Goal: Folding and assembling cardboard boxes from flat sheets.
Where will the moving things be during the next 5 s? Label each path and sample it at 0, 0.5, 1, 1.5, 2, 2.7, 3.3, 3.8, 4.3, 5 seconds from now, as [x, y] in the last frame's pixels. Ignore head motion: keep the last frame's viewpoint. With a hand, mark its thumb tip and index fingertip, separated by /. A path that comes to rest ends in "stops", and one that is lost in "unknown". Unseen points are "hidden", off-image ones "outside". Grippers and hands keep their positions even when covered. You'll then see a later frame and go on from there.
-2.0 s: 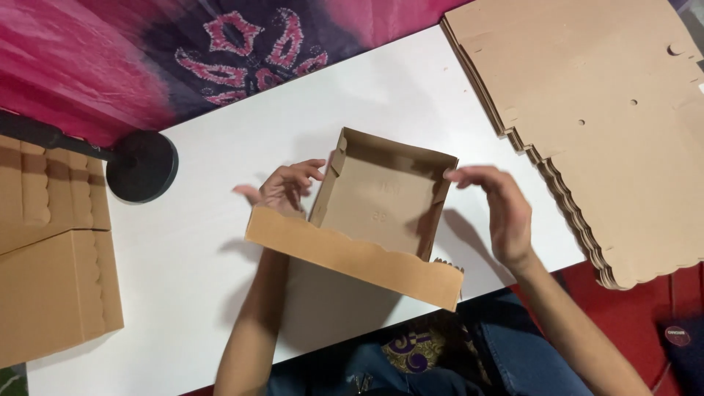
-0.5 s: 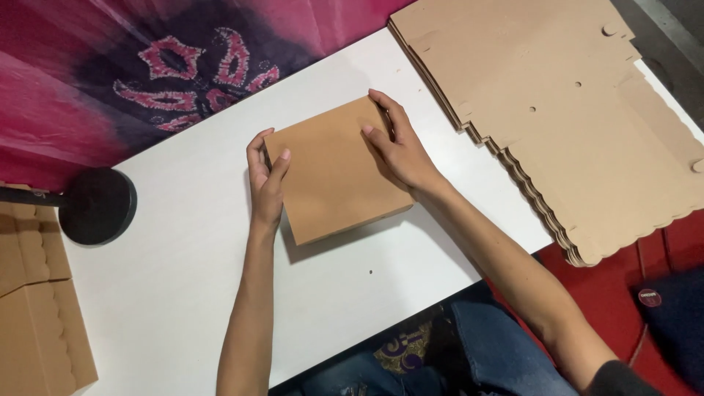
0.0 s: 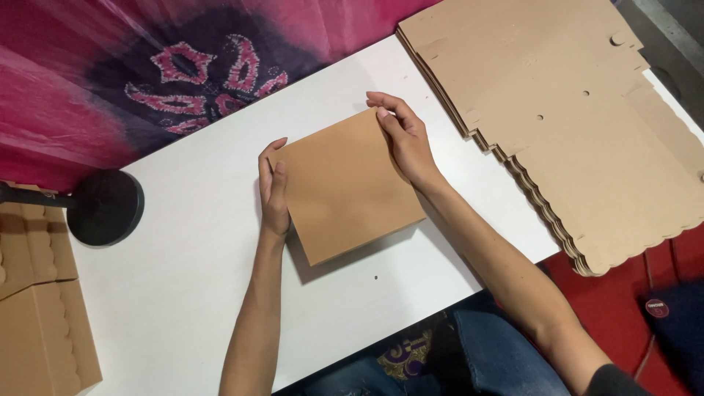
assembled brown cardboard box: [345, 187] [343, 189] [349, 192] [357, 207] [360, 207] [355, 202] [353, 208] [349, 185] [348, 185] [356, 193]
left hand: [283, 163]/[285, 140] [288, 164]/[277, 141] [293, 158]/[291, 141] [385, 157]/[369, 133] [376, 147]/[373, 127] [373, 127]/[375, 111] [368, 127]/[372, 106] [368, 117]/[356, 99] [297, 161]/[291, 147] [309, 185]/[268, 152]
right hand: [378, 111]/[367, 93] [376, 120]/[366, 103] [391, 123]/[377, 109] [383, 136]/[386, 114] [387, 140]/[384, 120] [395, 125]/[380, 118] [381, 140]/[379, 113] [379, 137]/[375, 106] [374, 141]/[365, 113] [382, 150]/[371, 119]

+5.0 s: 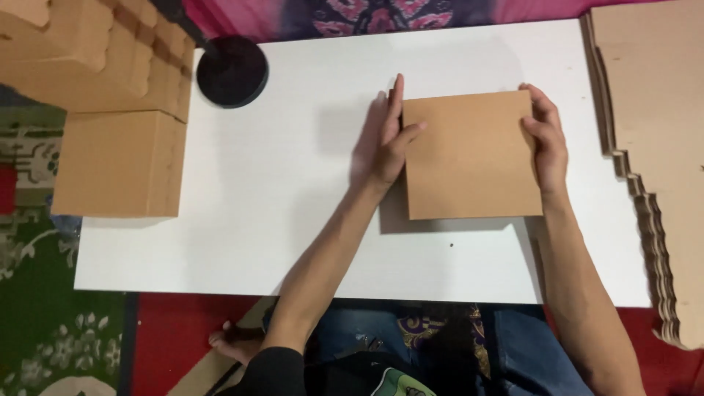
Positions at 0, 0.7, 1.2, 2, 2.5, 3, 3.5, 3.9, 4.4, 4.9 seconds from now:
assembled brown cardboard box: [471, 156] [420, 160] [386, 147] [211, 194] [111, 208] [39, 226] [45, 206] [35, 209] [58, 199] [61, 203]
left hand: [431, 126]/[406, 75] [367, 103]/[367, 82] [329, 189]/[319, 133] [185, 267]/[143, 221] [169, 271]/[89, 276] [70, 276]/[31, 284] [99, 245]/[57, 260] [26, 279]/[24, 263] [20, 267]/[34, 236] [4, 269]/[5, 246]
right hand: [525, 125]/[527, 88] [488, 138]/[477, 108] [456, 113]/[460, 88] [251, 129]/[253, 93] [196, 170]/[191, 125] [117, 165]/[109, 137] [140, 182]/[127, 149] [127, 193]/[130, 156] [125, 201]/[135, 162] [161, 210]/[169, 171]

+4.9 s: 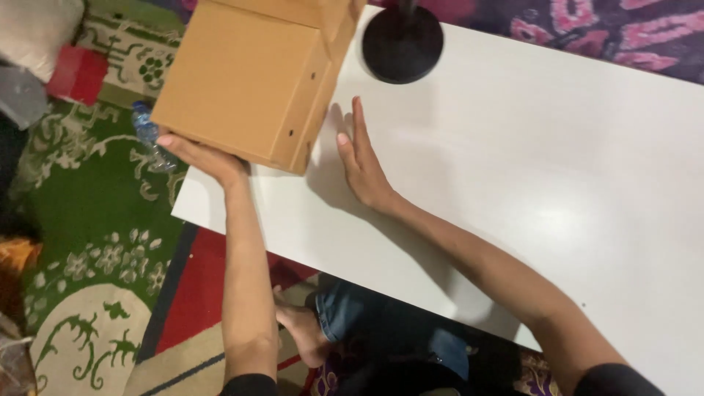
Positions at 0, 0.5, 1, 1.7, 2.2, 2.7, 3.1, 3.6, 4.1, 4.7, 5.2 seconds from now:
assembled brown cardboard box: [242, 82] [280, 43] stops
flat scalloped cardboard sheet: outside outside outside outside outside outside outside outside [637, 234] [562, 206] [567, 207]
left hand: [163, 124]/[163, 100] [416, 224]/[395, 204] outside outside outside outside outside outside [698, 309]/outside [673, 210]/[656, 164] [696, 188]/[675, 144]
right hand: [340, 135]/[355, 98] [499, 268]/[490, 237] outside outside outside outside outside outside outside outside outside

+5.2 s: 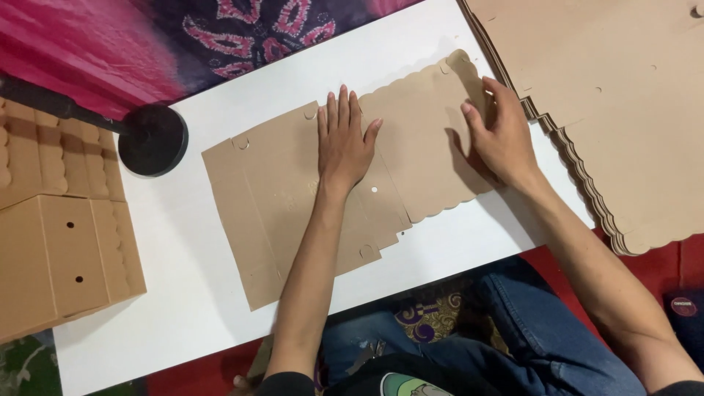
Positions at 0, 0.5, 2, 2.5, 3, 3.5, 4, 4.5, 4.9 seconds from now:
flat scalloped cardboard sheet: [371, 167] [371, 165] [324, 194] [321, 192] [322, 190] [325, 190] [344, 182] [335, 185] [343, 189]
left hand: [379, 118]/[354, 95] [377, 121]/[361, 88] [270, 148]/[245, 103] [265, 157]/[253, 118] [265, 157]/[258, 119] [328, 123]/[313, 99] [358, 127]/[351, 99] [360, 130]/[359, 104] [372, 137]/[365, 106]
right hand: [460, 107]/[482, 79] [506, 88]/[498, 78] [350, 184]/[348, 141] [347, 181]/[346, 143] [358, 179]/[353, 136] [356, 177]/[355, 133] [371, 108]/[374, 73] [391, 168]/[393, 131] [376, 95]/[383, 64]

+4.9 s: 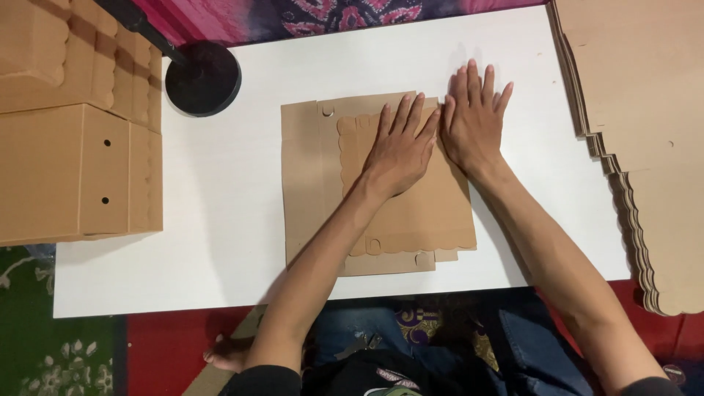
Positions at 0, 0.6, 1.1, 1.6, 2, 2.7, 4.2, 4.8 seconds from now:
left hand: [433, 141]/[434, 108] [437, 131]/[430, 99] [439, 131]/[430, 98] [435, 128]/[427, 99] [435, 129]/[429, 98] [433, 127]/[433, 101] [432, 127]/[427, 95] [433, 127]/[427, 96]
right hand: [448, 100]/[464, 70] [457, 185]/[472, 151] [457, 85]/[475, 58] [458, 182]/[480, 147] [458, 100]/[486, 69] [460, 186]/[477, 151] [457, 99]/[476, 73] [455, 153]/[476, 120]

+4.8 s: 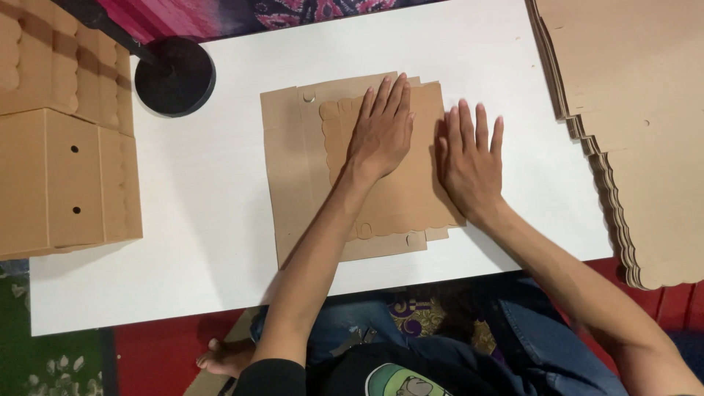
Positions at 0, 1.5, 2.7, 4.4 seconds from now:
flat scalloped cardboard sheet: [368, 167] [365, 167] [373, 166] [426, 59]
left hand: [413, 117]/[404, 85] [395, 121]/[389, 94] [317, 105]/[326, 100] unknown
right hand: [435, 142]/[454, 107] [433, 123]/[443, 92] [436, 117]/[441, 92] [504, 39]/[514, 27]

